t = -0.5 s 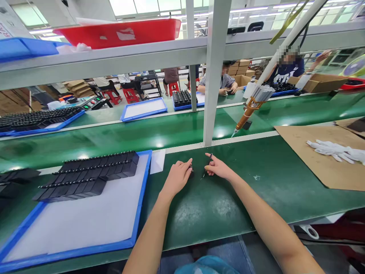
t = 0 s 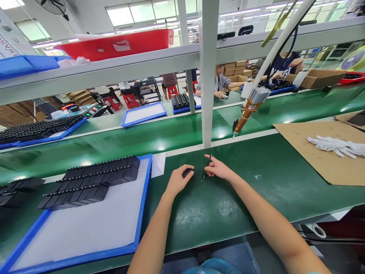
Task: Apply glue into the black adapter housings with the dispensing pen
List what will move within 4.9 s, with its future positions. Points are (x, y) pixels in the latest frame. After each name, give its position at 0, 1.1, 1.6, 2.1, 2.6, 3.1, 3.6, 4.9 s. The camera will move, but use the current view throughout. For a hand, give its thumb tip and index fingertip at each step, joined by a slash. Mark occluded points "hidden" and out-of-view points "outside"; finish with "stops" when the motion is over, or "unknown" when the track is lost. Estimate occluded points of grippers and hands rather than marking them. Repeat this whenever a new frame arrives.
black adapter housing: (187, 173) (191, 171) (189, 176) (190, 177) (192, 178) (191, 179) (188, 172) (195, 172)
thin black pen-like tool: (206, 168) (212, 169) (215, 174) (216, 174) (217, 175) (217, 176) hidden hidden
left hand: (192, 171)/(194, 169) (187, 164)/(191, 159) (185, 167)/(190, 156) (187, 172)/(190, 158) (187, 173)/(190, 160) (185, 176)/(190, 162) (190, 168)/(186, 157) (194, 180)/(191, 159)
right hand: (206, 168)/(205, 155) (210, 169)/(211, 153) (213, 173)/(211, 157) (213, 174)/(209, 159) (214, 174)/(209, 159) (214, 175)/(209, 160) (211, 176)/(207, 161) (195, 178)/(196, 173)

